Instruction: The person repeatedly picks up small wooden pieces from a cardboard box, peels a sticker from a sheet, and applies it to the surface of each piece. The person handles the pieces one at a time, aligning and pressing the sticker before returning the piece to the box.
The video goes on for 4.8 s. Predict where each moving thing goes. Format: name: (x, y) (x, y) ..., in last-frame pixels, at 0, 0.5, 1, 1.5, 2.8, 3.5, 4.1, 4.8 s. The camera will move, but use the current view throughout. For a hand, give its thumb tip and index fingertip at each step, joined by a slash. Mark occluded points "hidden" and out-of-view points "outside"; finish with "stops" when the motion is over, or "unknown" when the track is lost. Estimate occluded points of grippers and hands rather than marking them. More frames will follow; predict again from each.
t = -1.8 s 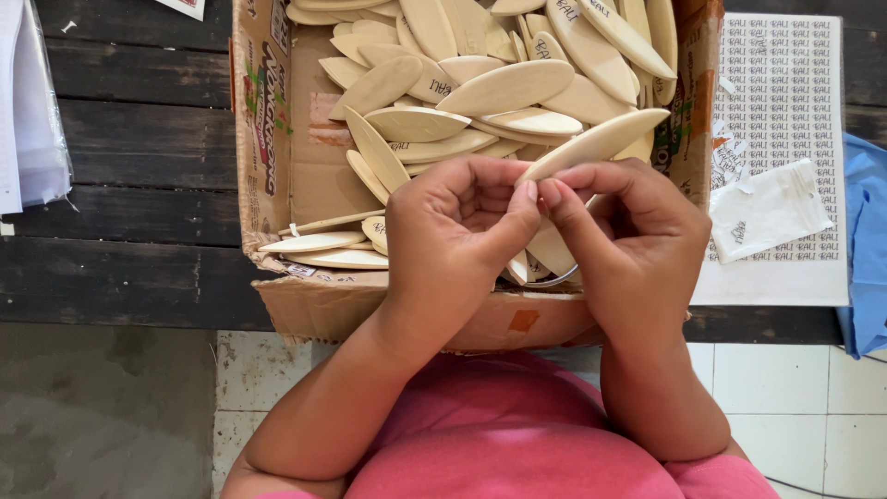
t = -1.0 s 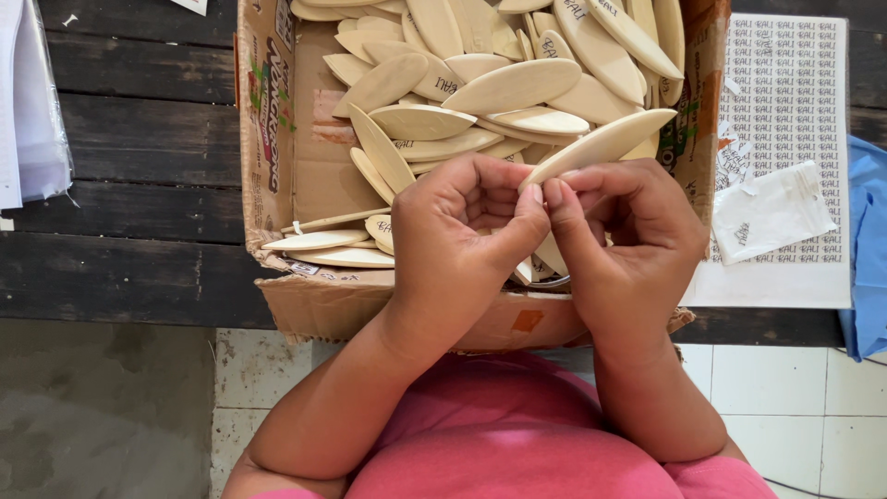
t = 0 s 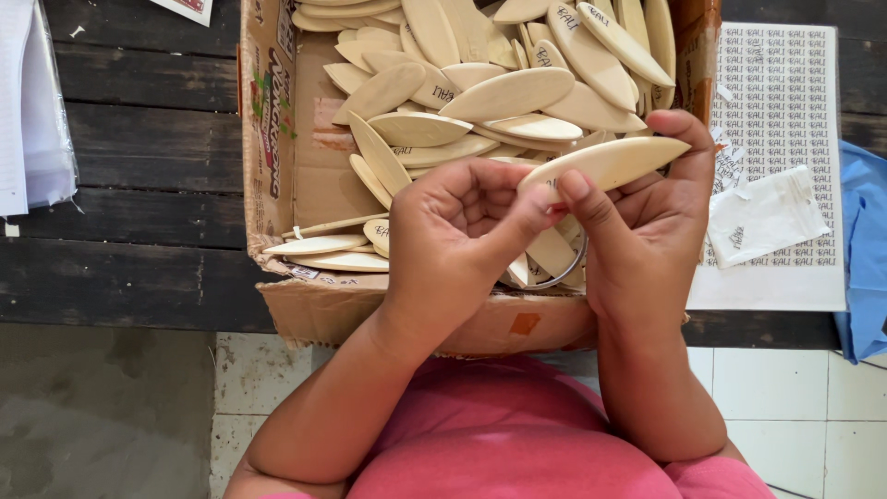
wooden surfboard-shaped piece: (604, 165) (600, 165) (594, 160) (586, 107) stops
wooden surfboard-shaped piece: (380, 93) (380, 93) (380, 93) (380, 93) (499, 131) (554, 180) (552, 187) (562, 240)
left hand: (547, 195)/(542, 183) (525, 185)/(538, 174) (516, 171)/(534, 175) (454, 165)/(404, 82) (499, 152)/(459, 125) (516, 174)/(542, 150) (518, 176)/(548, 154) (590, 228)/(587, 220)
right hand: (572, 178)/(651, 125) (577, 176)/(645, 120) (606, 164)/(639, 110) (696, 159)/(861, 108) (718, 163)/(755, 151) (769, 165)/(769, 156) (744, 162)/(747, 162) (605, 229)/(598, 214)

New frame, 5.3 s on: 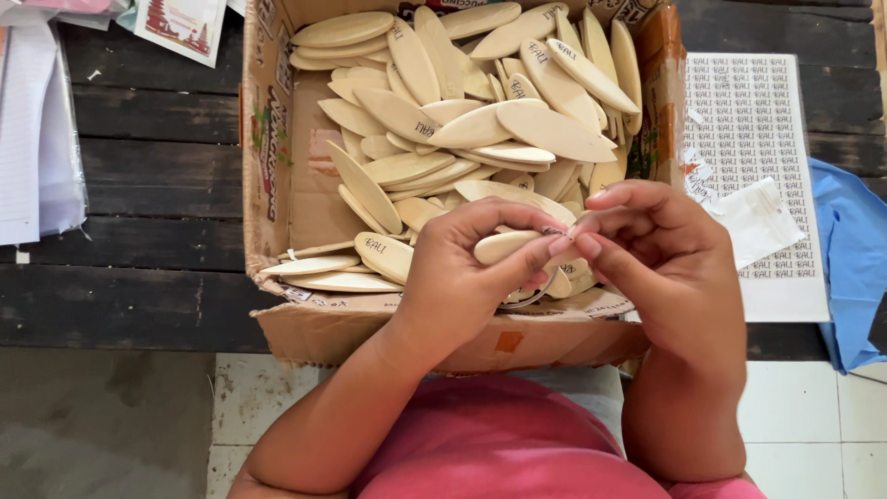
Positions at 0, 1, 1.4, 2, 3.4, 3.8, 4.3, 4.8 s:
small clear BALI sticker: (557, 230) (576, 242) (577, 241) (582, 225) (573, 223) (604, 208) (565, 219) (573, 221)
left hand: (562, 242)/(561, 229) (569, 247)/(570, 241) (572, 245)/(569, 237) (569, 235)/(572, 221) (555, 228)/(557, 216) (562, 235)/(559, 222) (559, 232)/(565, 207) (555, 232)/(561, 229)
right hand: (588, 237)/(600, 208) (586, 258)/(619, 226) (583, 250)/(635, 233) (590, 237)/(660, 224) (591, 229)/(597, 207) (606, 211)/(616, 216) (575, 220)/(585, 211) (577, 232)/(587, 223)

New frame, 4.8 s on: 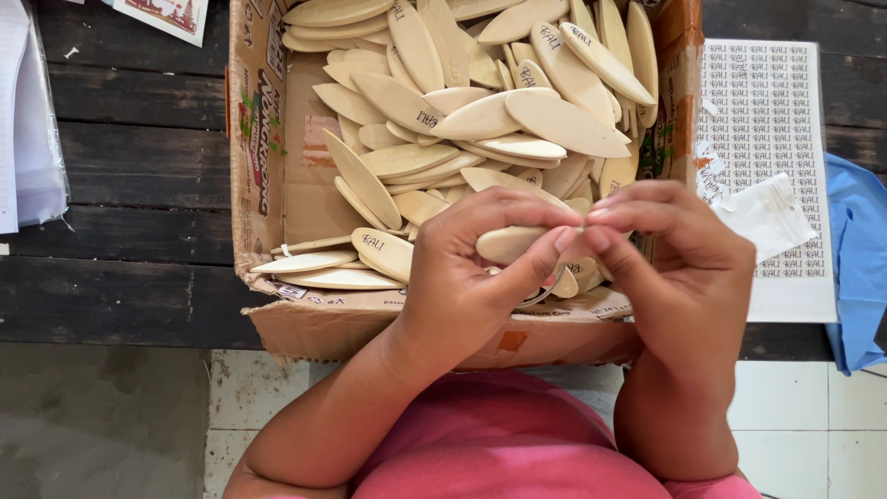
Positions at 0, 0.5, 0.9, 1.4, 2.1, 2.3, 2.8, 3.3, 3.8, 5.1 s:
wooden surfboard-shaped piece: (538, 245) (563, 218) (623, 200) (614, 180) (602, 172) (600, 171) (595, 169) (597, 167) (592, 182) (594, 184)
small clear BALI sticker: (583, 222) (703, 114) (776, 107) (582, 219) (557, 205) (557, 205) (555, 205) (546, 209) (545, 217) (543, 208)
left hand: (565, 235)/(571, 232) (531, 216)/(566, 193) (533, 213)/(553, 179) (534, 212)/(553, 179) (536, 211)/(552, 184) (535, 211)/(552, 184) (529, 214)/(547, 186) (537, 219)/(543, 191) (532, 221)/(530, 201) (530, 219)/(530, 202)
right hand: (586, 233)/(597, 223) (601, 222)/(696, 123) (661, 198)/(772, 115) (602, 215)/(601, 219) (568, 207)/(575, 206) (566, 202)/(573, 208) (563, 202)/(573, 207) (556, 204)/(566, 208) (566, 215)/(553, 212) (619, 201)/(679, 198)

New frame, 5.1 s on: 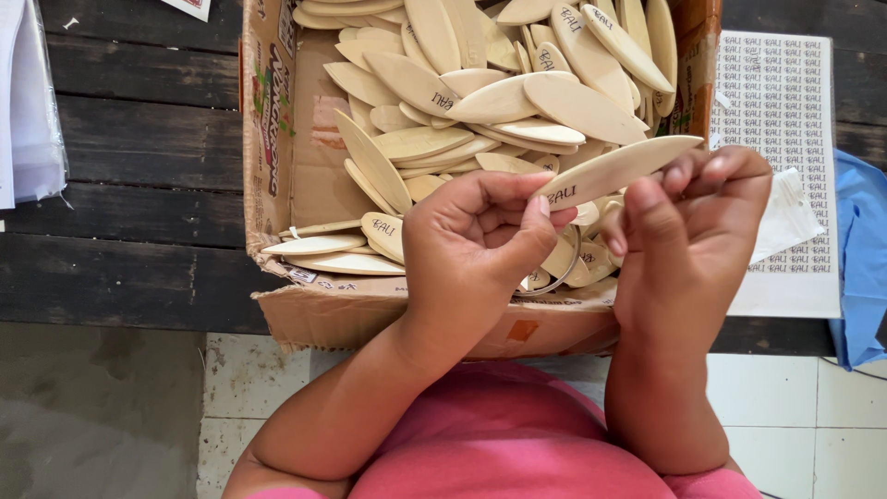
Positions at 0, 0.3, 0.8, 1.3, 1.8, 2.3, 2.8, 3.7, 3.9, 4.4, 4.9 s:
wooden surfboard-shaped piece: (615, 171) (630, 175) (629, 181) (629, 176) (624, 169) (629, 169) (628, 175) (553, 105) stops
wooden surfboard-shaped piece: (373, 161) (373, 161) (373, 161) (373, 161) (373, 161) (373, 161) (373, 161) (373, 161) (373, 161) (389, 162) (557, 244)
small clear BALI sticker: (561, 194) (559, 198) (559, 203) (563, 199) (567, 188) (572, 191) (569, 200) (503, 107) stops
left hand: (549, 205)/(549, 187) (555, 207)/(552, 190) (550, 209)/(552, 190) (554, 207)/(556, 188) (556, 203)/(555, 180) (552, 197)/(560, 179) (564, 208)/(562, 183) (425, 96)/(385, 6) (348, 122)/(354, 44) (352, 155)/(366, 154) (550, 240)/(561, 281)
right hand: (639, 189)/(702, 186) (586, 191)/(649, 135) (580, 194)/(660, 148) (592, 189)/(658, 155) (584, 187)/(650, 148) (596, 181)/(648, 148) (588, 190)/(639, 147) (700, 178)/(738, 138) (695, 180)/(729, 146) (687, 174)/(720, 153) (569, 227)/(577, 138)

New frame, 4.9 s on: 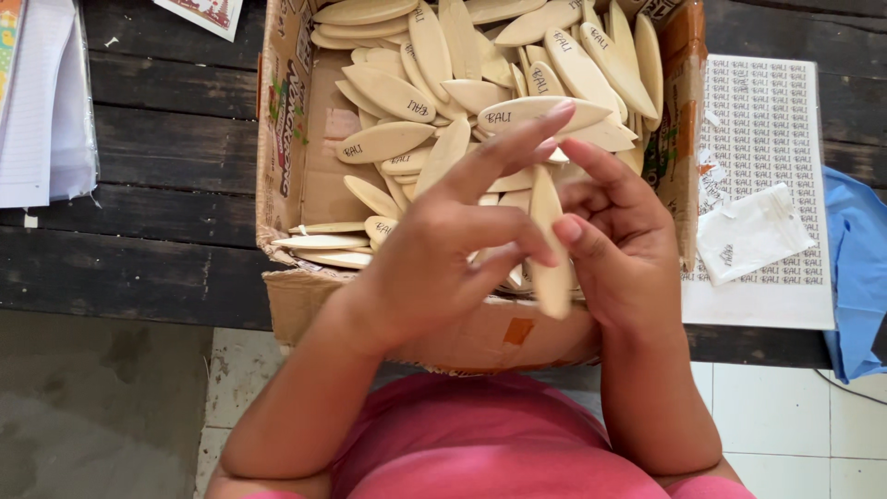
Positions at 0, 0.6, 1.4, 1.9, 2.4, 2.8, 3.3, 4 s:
wooden surfboard-shaped piece: (549, 241) (569, 192) (564, 200) (567, 200) stops
left hand: (539, 233)/(549, 270) (545, 215)/(559, 183) (537, 207)/(559, 180) (544, 212)/(569, 188) (582, 249)/(588, 234) (567, 233)/(583, 226) stops
right hand: (559, 226)/(569, 145) (790, 153)/(788, 157) (730, 187)/(733, 191) (797, 176)/(815, 181) (626, 230)/(637, 237) (799, 170)/(786, 174) (717, 183)/(726, 180) (753, 177)/(750, 170)

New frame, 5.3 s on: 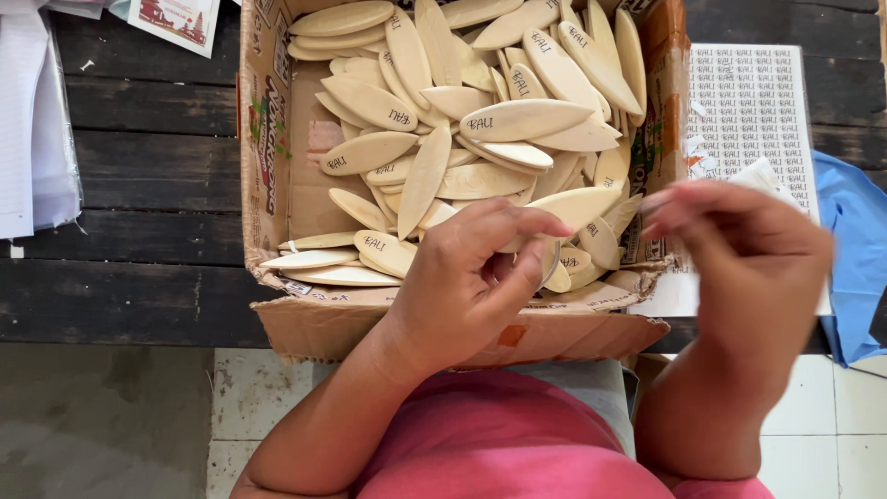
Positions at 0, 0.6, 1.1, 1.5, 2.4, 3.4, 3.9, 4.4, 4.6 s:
wooden surfboard-shaped piece: (561, 213) (550, 214) (548, 220) (549, 220) (549, 221) (543, 215) (551, 218) stops
small clear BALI sticker: (651, 202) (564, 240) (554, 242) (556, 243) (557, 244) (559, 248) (564, 240) (574, 242) (574, 239)
left hand: (534, 246)/(567, 236) (548, 241)/(544, 242) (561, 250)/(549, 247) (558, 250)/(548, 244) (559, 250)/(549, 247) (563, 255)/(538, 249) (560, 250)/(553, 244) (562, 255)/(560, 252) (570, 265)/(563, 242)
right hand: (685, 195)/(693, 180) (581, 249)/(603, 217) (581, 260)/(615, 227) (581, 257)/(626, 228) (578, 260)/(632, 237) (578, 257)/(645, 248) (580, 256)/(645, 244) (581, 256)/(648, 241) (584, 251)/(654, 238)

